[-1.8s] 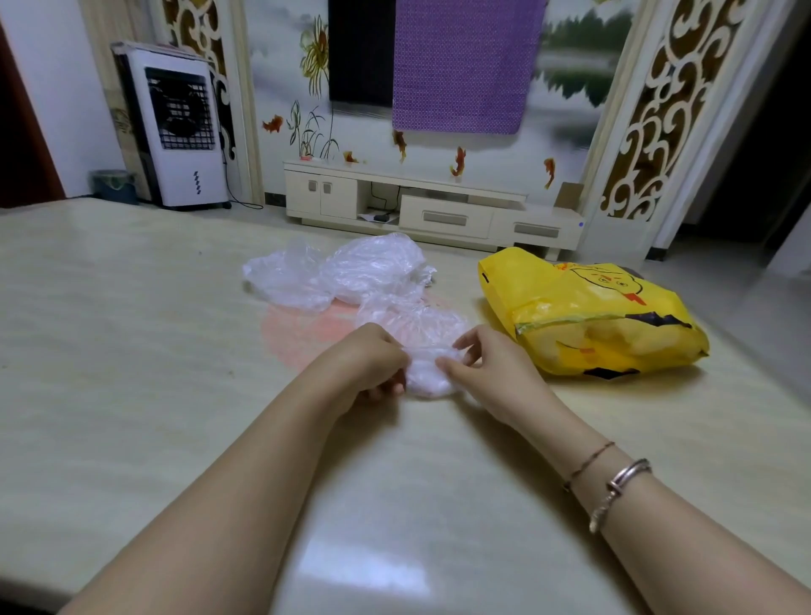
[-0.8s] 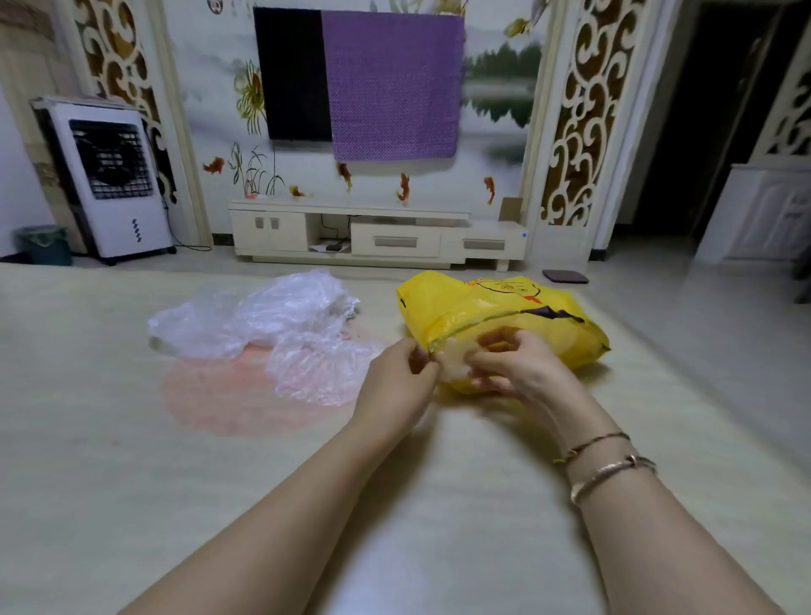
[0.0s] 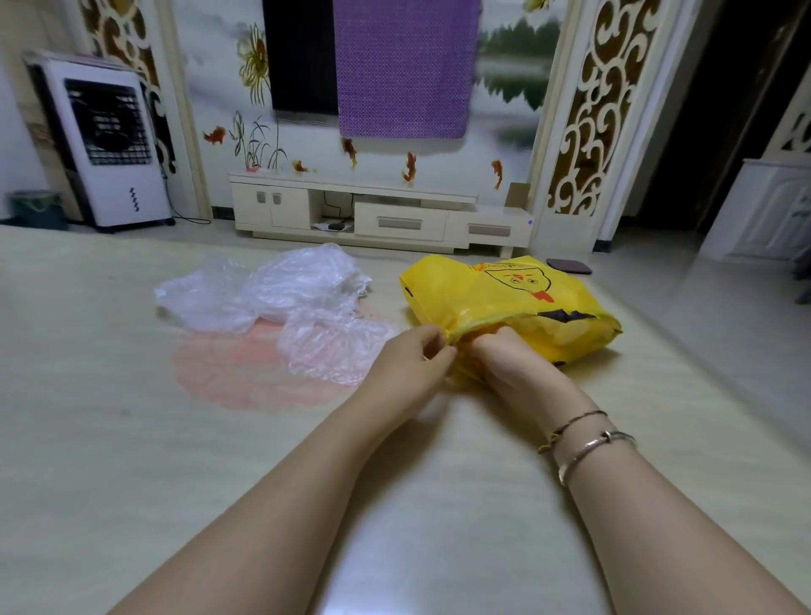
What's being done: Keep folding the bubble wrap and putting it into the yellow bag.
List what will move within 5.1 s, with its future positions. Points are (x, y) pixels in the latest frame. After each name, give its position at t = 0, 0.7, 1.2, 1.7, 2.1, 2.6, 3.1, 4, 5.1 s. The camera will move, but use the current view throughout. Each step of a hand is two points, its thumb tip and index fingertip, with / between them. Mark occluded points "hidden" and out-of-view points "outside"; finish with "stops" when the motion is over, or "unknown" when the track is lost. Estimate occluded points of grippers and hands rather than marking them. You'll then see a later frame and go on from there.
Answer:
clear plastic wrap piece: (333, 346) (352, 343) (346, 325) (350, 330) (354, 322) (364, 321) (380, 315) (332, 346) (323, 403)
left hand: (449, 347)/(439, 363) (344, 360)/(346, 357) (339, 313)/(341, 310) (304, 295)/(297, 293) (369, 301)/(368, 320) (352, 277)/(392, 295) (324, 292)/(316, 299) (305, 276)/(310, 282) (333, 417)/(323, 353)
right hand: (463, 360)/(446, 342) (453, 372)/(424, 393) (371, 355)/(377, 351) (396, 326)/(407, 336) (364, 331)/(367, 323) (385, 311)/(382, 321) (464, 281)/(451, 295) (397, 318)/(401, 325) (356, 423)/(373, 353)

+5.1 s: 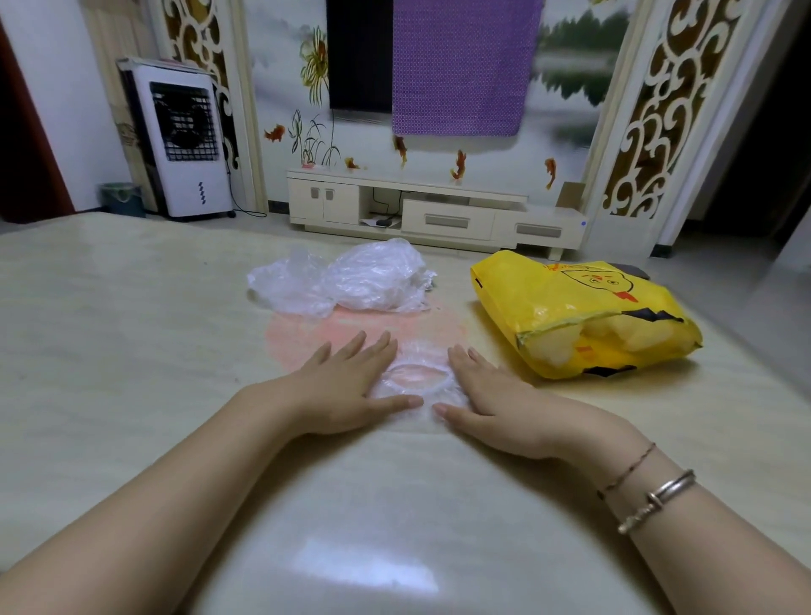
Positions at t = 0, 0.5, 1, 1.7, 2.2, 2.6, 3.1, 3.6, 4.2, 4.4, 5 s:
clear plastic wrap piece: (417, 383) (420, 390) (415, 363) (405, 378) (419, 372) (384, 347) (385, 376) (398, 357) (392, 361) (389, 357) (393, 370)
left hand: (414, 398)/(400, 340) (411, 402)/(396, 375) (372, 348)/(374, 362) (369, 350)/(350, 348) (427, 351)/(427, 332) (370, 329)/(358, 310) (366, 341)/(380, 323) (389, 358)/(373, 341) (388, 351)/(378, 329) (409, 381)/(394, 334) (363, 361)/(367, 368)
right hand: (435, 405)/(447, 343) (451, 421)/(441, 371) (458, 344)/(458, 370) (444, 365)/(459, 367) (456, 329)/(464, 330) (422, 377)/(416, 311) (419, 404)/(397, 398) (412, 354)/(441, 339) (407, 388)/(391, 369) (414, 379)/(403, 367) (407, 356)/(410, 345)

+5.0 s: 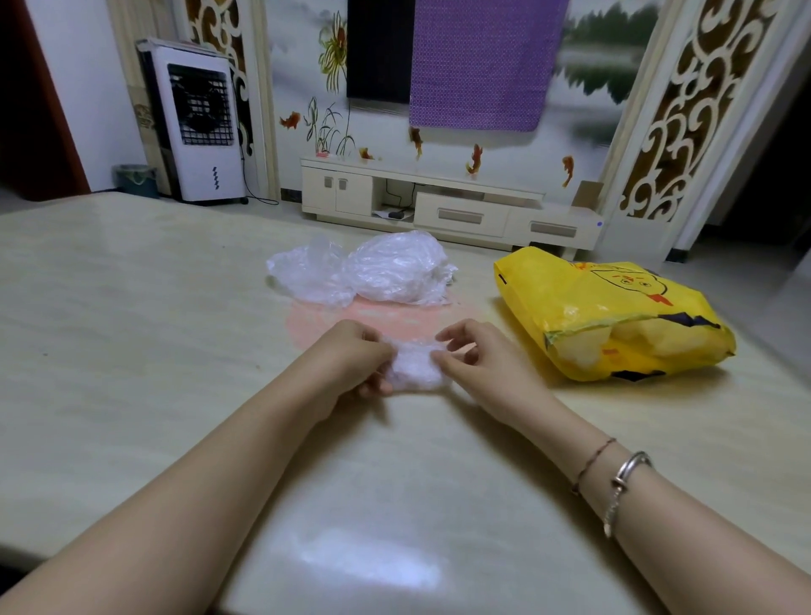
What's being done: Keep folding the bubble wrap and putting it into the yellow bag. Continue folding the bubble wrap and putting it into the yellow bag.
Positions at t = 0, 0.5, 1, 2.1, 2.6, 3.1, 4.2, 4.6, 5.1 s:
clear plastic wrap piece: (416, 365) (474, 347) (598, 344) hidden hidden hidden hidden hidden hidden
clear plastic wrap piece: hidden hidden hidden hidden hidden (386, 265) (401, 262) (415, 313) (376, 288)
left hand: (386, 355)/(390, 362) (418, 313)/(410, 326) (563, 338)/(555, 345) (456, 337)/(452, 324) (344, 315)/(349, 317) (354, 289)/(360, 291) (361, 265)/(354, 263) (347, 239)/(365, 267) (323, 250)/(340, 236)
right hand: (431, 351)/(434, 340) (500, 349)/(507, 334) (622, 347)/(596, 336) (604, 352)/(553, 354) (438, 280)/(410, 261) (414, 255)/(408, 257) (451, 247)/(449, 261) (431, 238)/(443, 263) (414, 290)/(403, 302)

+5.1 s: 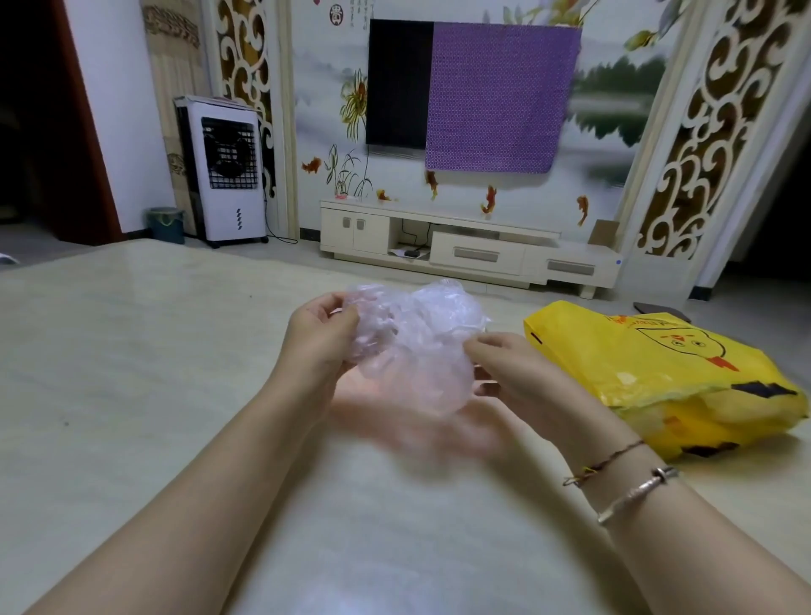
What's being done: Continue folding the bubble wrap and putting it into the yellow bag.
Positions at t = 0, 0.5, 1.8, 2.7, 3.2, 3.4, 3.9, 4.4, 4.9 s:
clear plastic wrap piece: (416, 351) (426, 393) (433, 415) (431, 399) (442, 393) (438, 414) (445, 387) stops
left hand: (360, 310)/(379, 297) (359, 358)/(341, 352) (415, 454)/(403, 403) (377, 383)/(370, 380) (449, 335)/(436, 336) (465, 387)/(468, 361) (425, 382)/(411, 356) (429, 378)/(431, 392) (429, 396)/(419, 374)
right hand: (456, 352)/(445, 366) (485, 348)/(498, 355) (475, 434)/(454, 401) (473, 384)/(489, 382) (475, 369)/(505, 374) (484, 358)/(492, 360) (463, 424)/(450, 385) (460, 414)/(455, 425) (463, 394)/(475, 389)

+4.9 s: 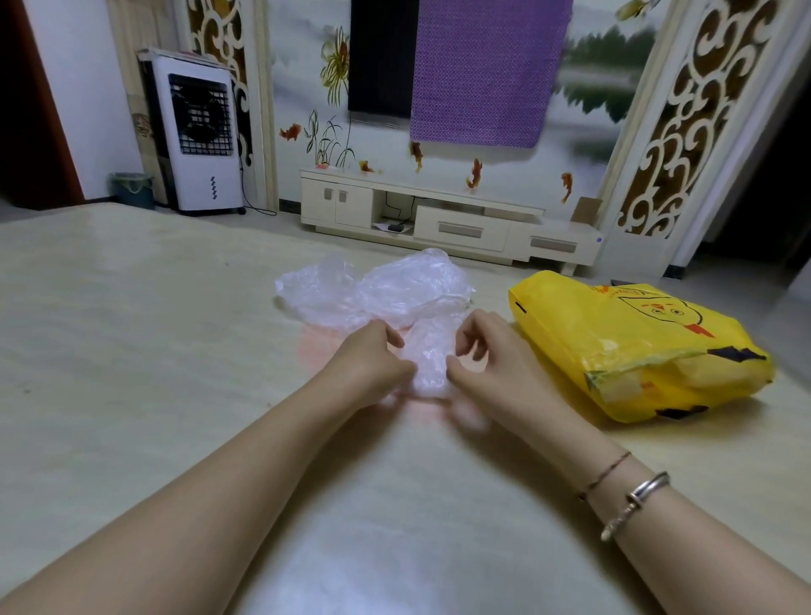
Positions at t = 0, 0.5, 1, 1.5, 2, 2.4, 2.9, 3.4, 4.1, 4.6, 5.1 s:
clear plastic wrap piece: (431, 356) (429, 353) (437, 357) (435, 370) (558, 352) (743, 404) hidden hidden (646, 392) stops
clear plastic wrap piece: hidden hidden hidden hidden hidden hidden hidden hidden hidden (399, 287) (404, 313)
yellow cartoon-printed bag: (640, 344) (640, 344) (640, 344) (640, 344) (640, 344) (637, 343) (615, 332) stops
left hand: (413, 363)/(403, 342) (431, 348)/(407, 323) (424, 357)/(426, 363) (408, 359)/(415, 362) (508, 336)/(504, 323) (632, 374)/(586, 364) (578, 366)/(580, 358) (594, 371)/(575, 351) (354, 326)/(352, 323) (336, 325)/(354, 308) (404, 308)/(406, 309)
right hand: (447, 360)/(460, 355) (445, 385)/(427, 372) (448, 351)/(456, 354) (445, 361)/(458, 364) (562, 349)/(574, 329) (710, 405)/(720, 403) (581, 369)/(570, 369) (735, 433)/(645, 373) (423, 312)/(404, 292) (444, 293)/(408, 272) (420, 309)/(421, 296)

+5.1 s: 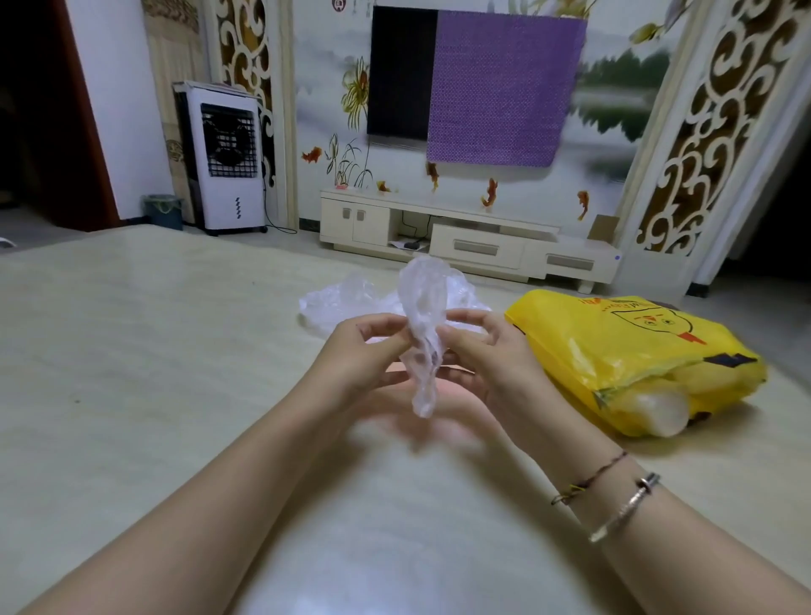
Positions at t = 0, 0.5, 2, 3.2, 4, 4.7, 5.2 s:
clear plastic wrap piece: (423, 332) (431, 318) (415, 369) (417, 399) (406, 410) (408, 409) (415, 379)
left hand: (423, 328)/(425, 328) (418, 318)/(417, 326) (392, 312)/(378, 307) (366, 352)/(348, 320) (413, 403)/(398, 355) (405, 451)/(397, 378) (374, 362)/(373, 381)
right hand: (438, 329)/(439, 316) (446, 320)/(457, 326) (449, 345)/(440, 370) (474, 350)/(488, 347) (420, 405)/(422, 355) (455, 408)/(447, 403) (426, 423)/(450, 400)

